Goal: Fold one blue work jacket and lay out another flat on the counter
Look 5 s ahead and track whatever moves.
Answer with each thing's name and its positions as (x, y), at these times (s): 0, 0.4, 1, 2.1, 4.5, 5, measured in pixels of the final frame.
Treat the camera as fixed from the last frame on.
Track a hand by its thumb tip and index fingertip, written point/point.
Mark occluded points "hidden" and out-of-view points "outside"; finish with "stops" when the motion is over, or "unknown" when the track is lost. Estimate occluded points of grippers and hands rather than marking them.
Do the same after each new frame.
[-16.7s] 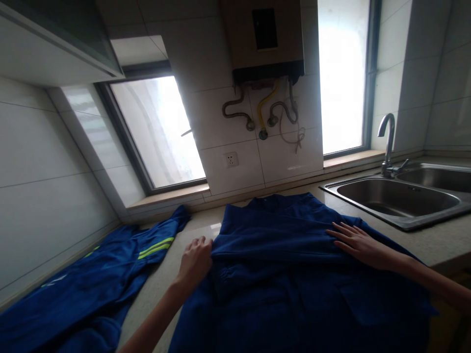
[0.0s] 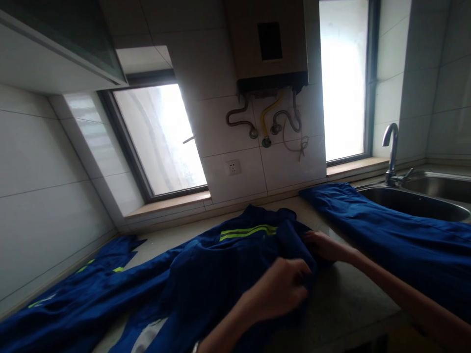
blue work jacket: (232, 279) (266, 277) (276, 276) (273, 278) (281, 281) (283, 285)
left hand: (306, 293)/(315, 280) (250, 256)/(250, 225) (280, 275)/(270, 283) (210, 231)/(211, 232) (229, 233)/(221, 224) (232, 253)/(236, 241)
right hand: (311, 249)/(303, 252) (338, 226)/(332, 229) (306, 250)/(298, 241) (291, 264)/(283, 241) (301, 213)/(300, 213) (308, 235)/(323, 238)

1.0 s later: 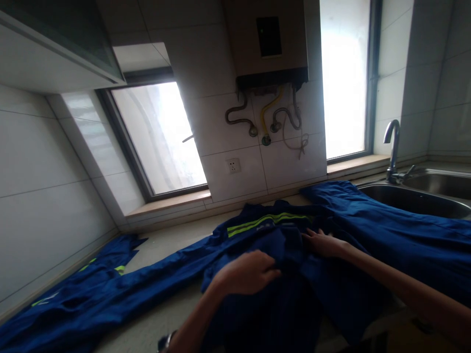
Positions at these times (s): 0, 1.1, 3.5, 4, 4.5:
blue work jacket: (276, 275) (275, 276) (284, 282) stops
left hand: (280, 273)/(270, 281) (210, 230)/(211, 230) (229, 232)/(221, 223) (233, 251)/(236, 239) (233, 241)/(232, 240)
right hand: (307, 248)/(298, 239) (291, 262)/(283, 239) (301, 211)/(301, 211) (308, 233)/(323, 236) (322, 230)/(319, 226)

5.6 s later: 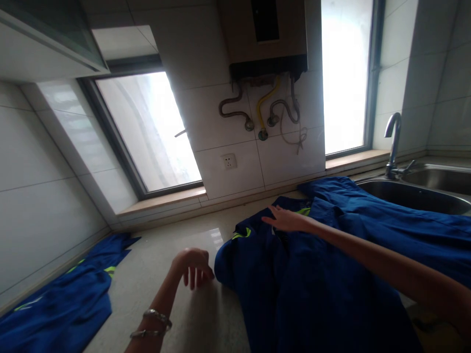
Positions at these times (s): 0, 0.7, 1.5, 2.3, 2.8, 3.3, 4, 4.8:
blue work jacket: (309, 275) (317, 278) (315, 276) (309, 276) (289, 276) (295, 281) (295, 278) (284, 276)
left hand: (210, 279)/(204, 278) (257, 245)/(256, 236) (228, 278)/(241, 256) (188, 236)/(187, 230) (238, 248)/(240, 234) (252, 250)/(250, 232) (251, 247)/(249, 231) (243, 233)/(244, 223)
right hand: (264, 220)/(269, 208) (271, 236)/(264, 231) (274, 231)/(273, 229) (270, 231)/(268, 225) (263, 224)/(259, 221) (305, 280)/(300, 273) unknown

